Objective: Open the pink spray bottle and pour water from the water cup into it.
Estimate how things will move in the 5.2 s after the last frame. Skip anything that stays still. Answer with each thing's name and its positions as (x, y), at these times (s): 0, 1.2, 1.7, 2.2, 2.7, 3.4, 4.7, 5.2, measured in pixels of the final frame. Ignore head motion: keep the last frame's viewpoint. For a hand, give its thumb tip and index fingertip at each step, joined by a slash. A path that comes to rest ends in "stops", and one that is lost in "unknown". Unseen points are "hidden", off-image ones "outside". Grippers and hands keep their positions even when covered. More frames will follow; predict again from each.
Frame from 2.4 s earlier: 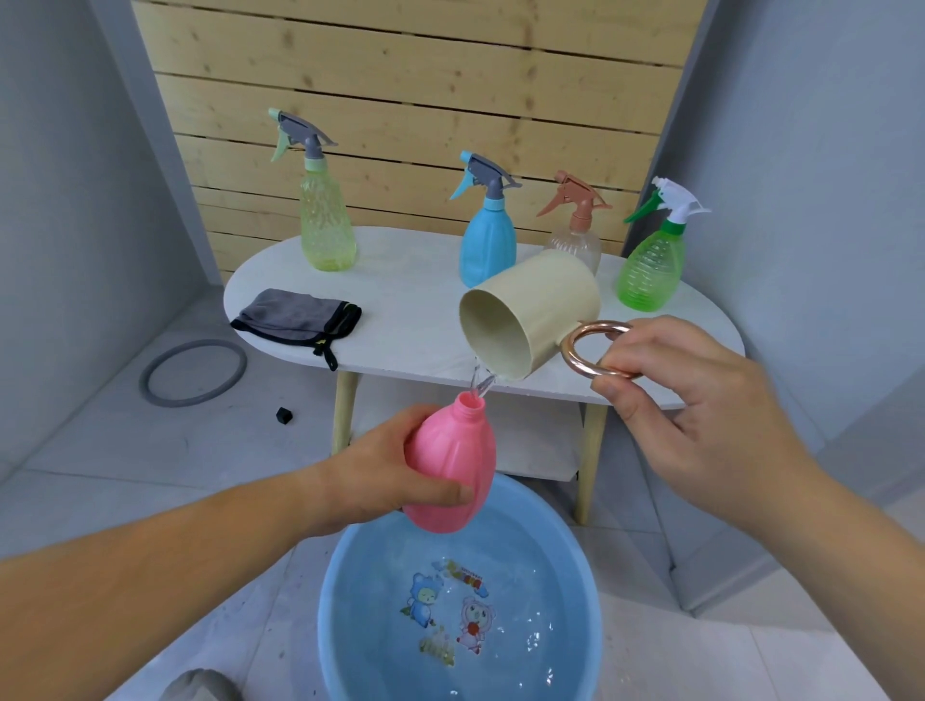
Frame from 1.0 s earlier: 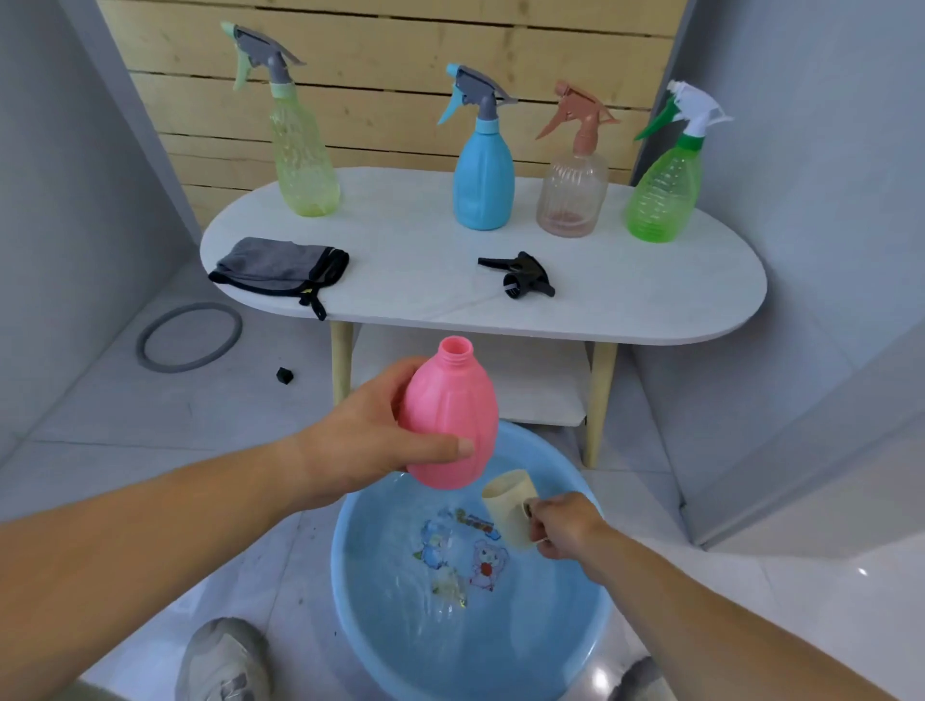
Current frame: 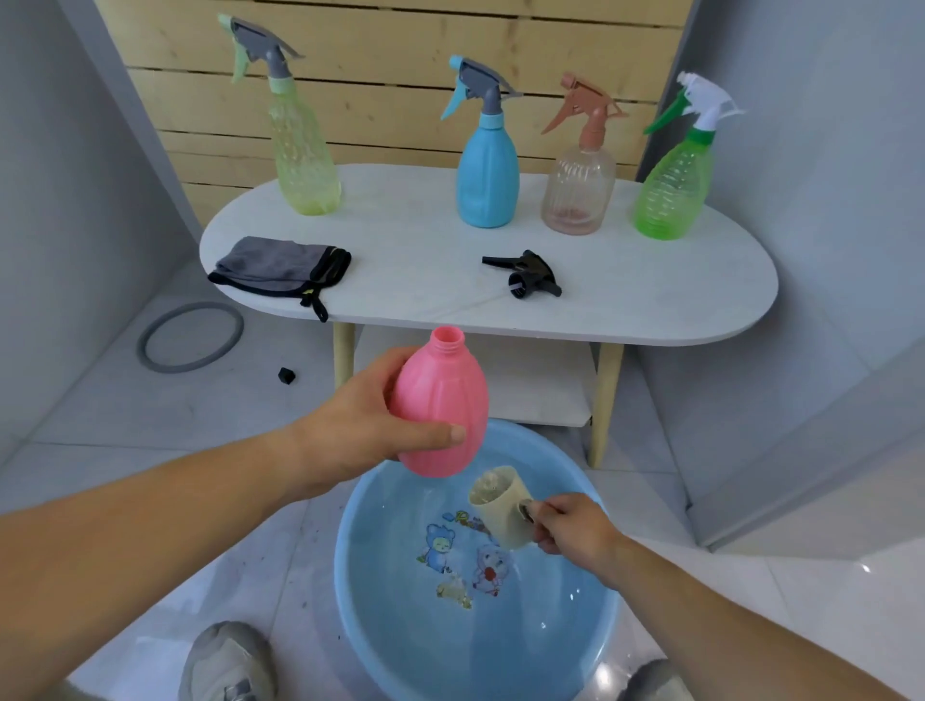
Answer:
pink spray bottle: (439, 406) (450, 402) (455, 404) (455, 407) stops
cream cup with metal ring handle: (504, 506) (532, 272) (537, 267) (546, 257) (549, 253) (547, 249) (526, 237) (524, 273)
left hand: (455, 441)/(445, 356) (473, 434)/(457, 351) (478, 438)/(462, 355) (476, 439)/(462, 358) (475, 444)/(464, 361) stops
right hand: (533, 504)/(538, 532) (636, 288)/(624, 321) (636, 295)/(627, 319) (640, 292)/(631, 311) (639, 293)/(636, 304) (641, 298)/(622, 307) (622, 321)/(615, 320) (611, 311)/(604, 337)

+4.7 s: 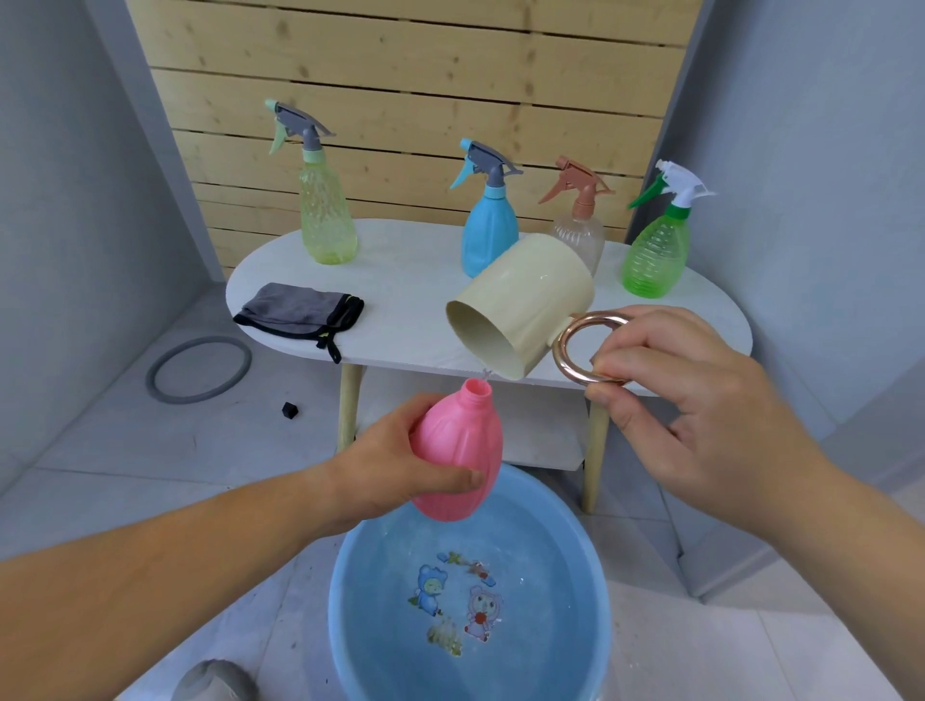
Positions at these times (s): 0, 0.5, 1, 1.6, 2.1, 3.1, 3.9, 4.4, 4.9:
pink spray bottle: (457, 454) (454, 453) (450, 480) (451, 479) (429, 441) (447, 451) stops
cream cup with metal ring handle: (522, 304) (519, 333) (518, 547) (519, 579) (508, 465) (519, 331) (520, 328) (536, 386) (544, 455)
left hand: (478, 486)/(466, 405) (479, 484)/(464, 408) (472, 518)/(461, 433) (462, 512)/(458, 434) (452, 477)/(438, 393) (462, 484)/(453, 405) (463, 488)/(455, 409) stops
right hand: (600, 377)/(596, 375) (592, 367)/(586, 389) (537, 529)/(543, 550) (533, 562)/(539, 585) (548, 456)/(554, 489) (591, 362)/(589, 375) (595, 369)/(588, 369) (602, 377)/(593, 399) (561, 464)/(561, 474)

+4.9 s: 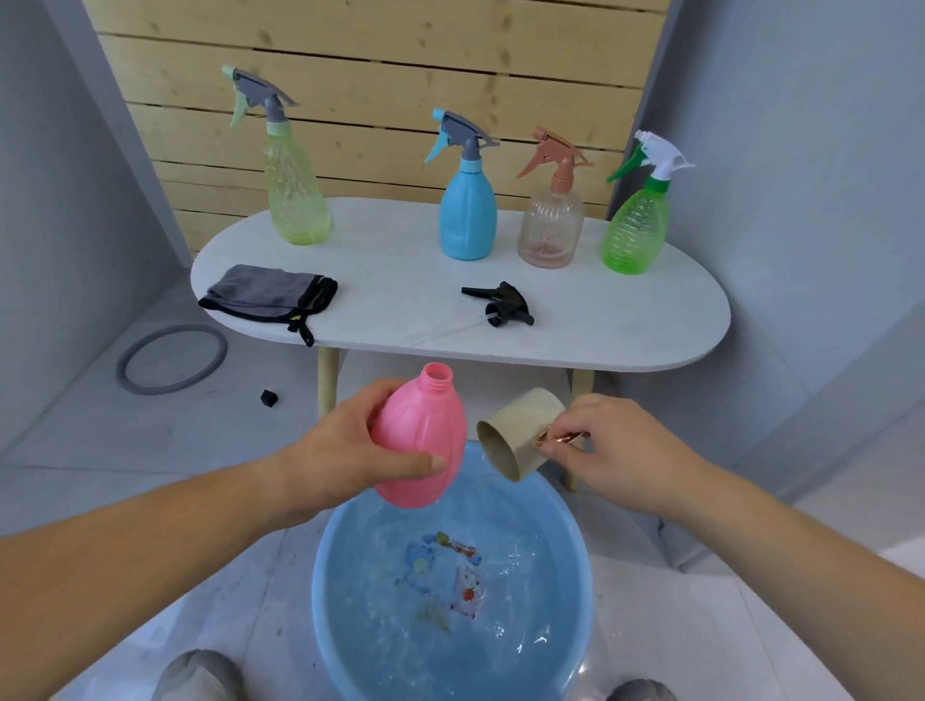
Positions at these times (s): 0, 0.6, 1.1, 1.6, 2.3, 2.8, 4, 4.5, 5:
pink spray bottle: (421, 439) (423, 438) (427, 420) (455, 403) (456, 405) (426, 408) (425, 401) (431, 376) (433, 278)
cream cup with metal ring handle: (523, 434) (515, 410) (621, 331) (645, 303) (654, 290) stops
black spray head: (503, 304) (503, 304) (503, 304) (503, 304) (503, 304) (500, 301) (459, 170) (420, 244) (430, 161)
left hand: (437, 474)/(431, 391) (440, 476)/(433, 392) (444, 455)/(435, 373) (470, 437)/(459, 360) (479, 449)/(463, 361) (445, 441)/(432, 356) (448, 428)/(431, 354) (453, 401)/(437, 328) (454, 287)/(436, 236)
right hand: (540, 442)/(541, 452) (557, 458)/(562, 460) (698, 308)/(676, 311) (705, 292)/(695, 292) (744, 227)/(738, 224) (491, 296)/(494, 295) (465, 233)/(461, 204) (450, 281)/(456, 220) (446, 204)/(432, 176)

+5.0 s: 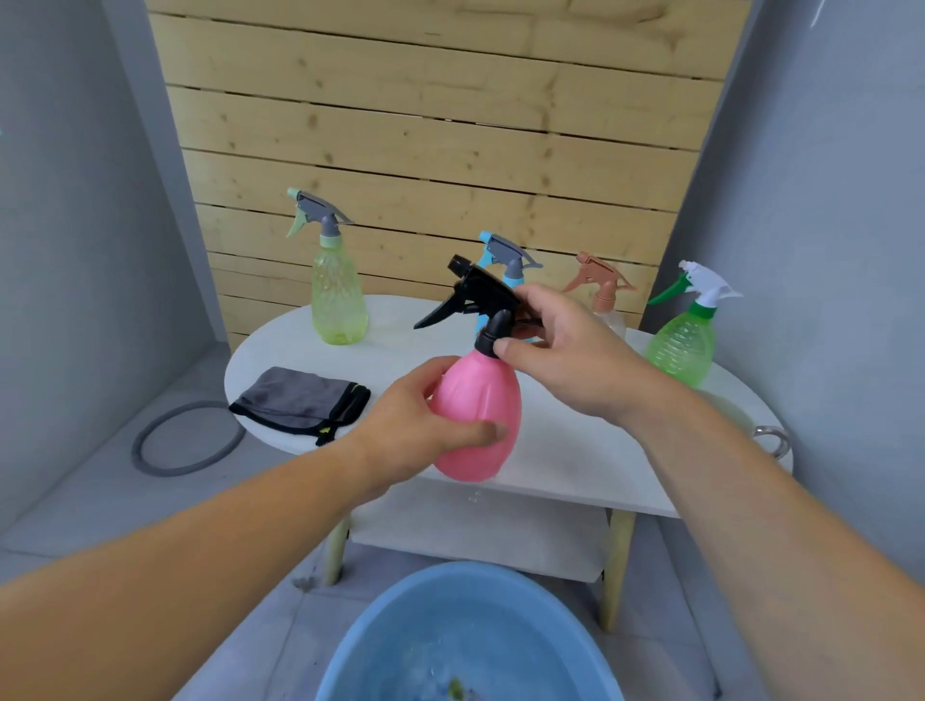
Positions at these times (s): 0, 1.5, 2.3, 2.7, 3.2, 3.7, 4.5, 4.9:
pink spray bottle: (477, 413) (484, 396) stops
left hand: (502, 429)/(481, 365) (497, 423)/(487, 353) (490, 416)/(484, 356) (486, 415)/(485, 356) (496, 412)/(485, 346) (506, 422)/(492, 352) (510, 421)/(490, 353) (500, 418)/(492, 354)
right hand: (497, 343)/(485, 313) (501, 340)/(473, 302) (505, 337)/(480, 290) (500, 338)/(477, 292) (500, 336)/(481, 300) (496, 339)/(484, 315) (497, 339)/(489, 326) (494, 340)/(488, 330)

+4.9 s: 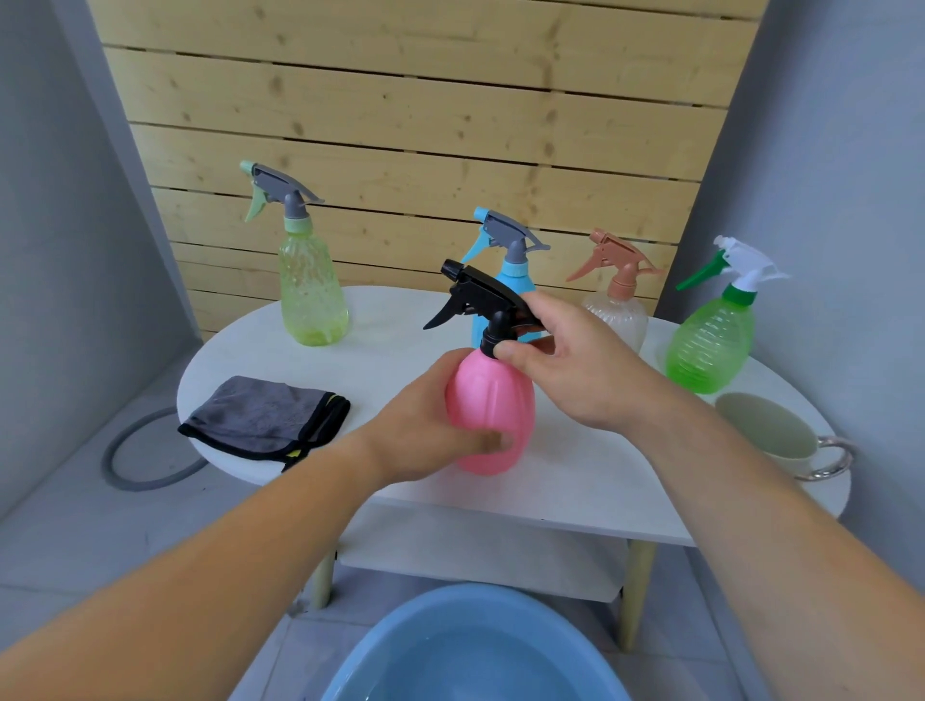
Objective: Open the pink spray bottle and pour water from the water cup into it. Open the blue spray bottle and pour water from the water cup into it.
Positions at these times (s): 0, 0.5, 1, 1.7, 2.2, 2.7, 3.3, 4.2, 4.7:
pink spray bottle: (491, 409) (493, 405) (493, 404) (411, 315) stops
black spray head: (488, 302) (488, 298) (490, 298) (403, 225) stops
blue spray bottle: (509, 315) (509, 315) (509, 315) (509, 315) (509, 315) (509, 315) (508, 316) (553, 551) (590, 641)
gray and blue spray head: (507, 234) (507, 234) (507, 234) (507, 234) (507, 234) (507, 234) (507, 234) (630, 353) (663, 402)
left hand: (506, 438)/(493, 356) (515, 434)/(485, 364) (509, 440)/(484, 367) (432, 338)/(400, 293) (430, 327)/(397, 285) (436, 327)/(384, 282) (514, 324)/(496, 286) (624, 604)/(577, 475) (630, 651)/(597, 546)
right hand: (496, 342)/(488, 330) (497, 343)/(490, 318) (484, 358)/(504, 315) (437, 284)/(424, 295) (437, 281)/(429, 285) (451, 295)/(436, 306) (505, 268)/(511, 272) (593, 393)/(586, 387) (641, 453)/(621, 439)

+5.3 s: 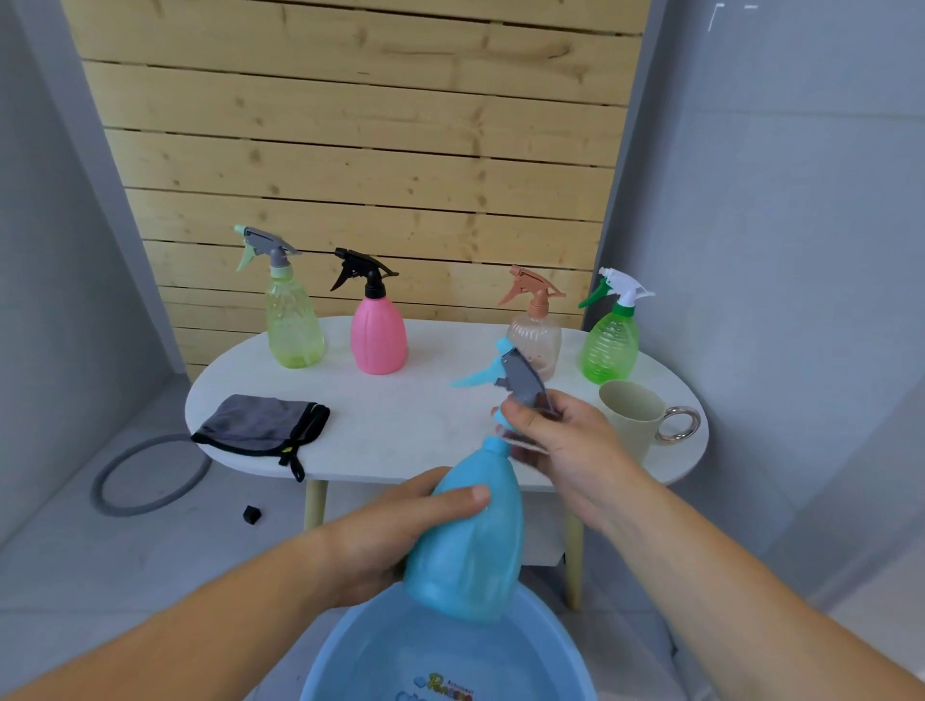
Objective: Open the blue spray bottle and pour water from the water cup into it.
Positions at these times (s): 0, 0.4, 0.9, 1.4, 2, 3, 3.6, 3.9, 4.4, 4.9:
cream cup with metal ring handle: (630, 418) (630, 418) (630, 418) (630, 418) (611, 425) (499, 696) outside outside (446, 604) (489, 478)
blue spray bottle: (470, 535) (411, 537) (423, 551) (456, 543) (492, 551) (426, 649) (418, 638) (417, 623) (379, 561) (387, 556)
gray and blue spray head: (517, 380) (549, 369) (502, 428) (504, 432) (504, 432) (504, 432) (504, 432) (504, 432) (504, 432) hidden
left hand: (491, 502)/(492, 491) (438, 513)/(426, 494) (456, 535)/(441, 504) (487, 530)/(471, 494) (519, 548)/(505, 494) (448, 650)/(443, 587) (441, 643)/(435, 581) (441, 629)/(430, 566) (399, 583)/(396, 506) (405, 580)/(404, 501)
right hand: (501, 404)/(502, 399) (516, 378)/(535, 384) (495, 419)/(519, 437) (673, 372)/(660, 374) (663, 444)/(660, 458) (522, 686)/outside (519, 700)/outside outside (504, 593)/(501, 623) (576, 476)/(564, 509)

